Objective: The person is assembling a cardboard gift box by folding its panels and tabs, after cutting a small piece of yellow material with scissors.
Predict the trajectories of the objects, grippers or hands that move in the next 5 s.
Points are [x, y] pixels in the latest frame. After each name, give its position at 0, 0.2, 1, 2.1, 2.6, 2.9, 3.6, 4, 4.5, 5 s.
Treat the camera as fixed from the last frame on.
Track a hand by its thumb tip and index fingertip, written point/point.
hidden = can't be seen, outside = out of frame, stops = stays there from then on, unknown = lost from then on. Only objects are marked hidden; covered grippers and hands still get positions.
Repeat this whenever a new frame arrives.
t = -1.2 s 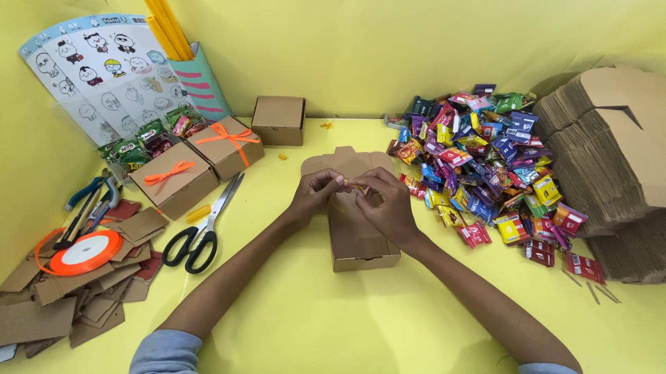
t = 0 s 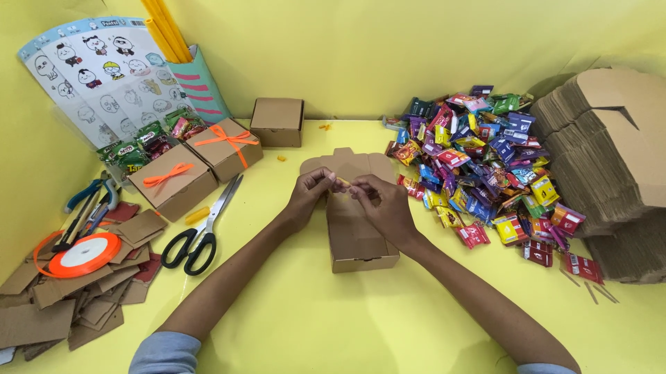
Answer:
left hand: [337, 173]/[339, 183] [334, 172]/[336, 181] [349, 187]/[349, 186] [351, 191]/[353, 192] [350, 193]/[352, 191] [352, 192]/[351, 191] [350, 194]/[350, 192] [348, 191]/[347, 189] [350, 195]/[348, 194] [351, 197]/[348, 192]

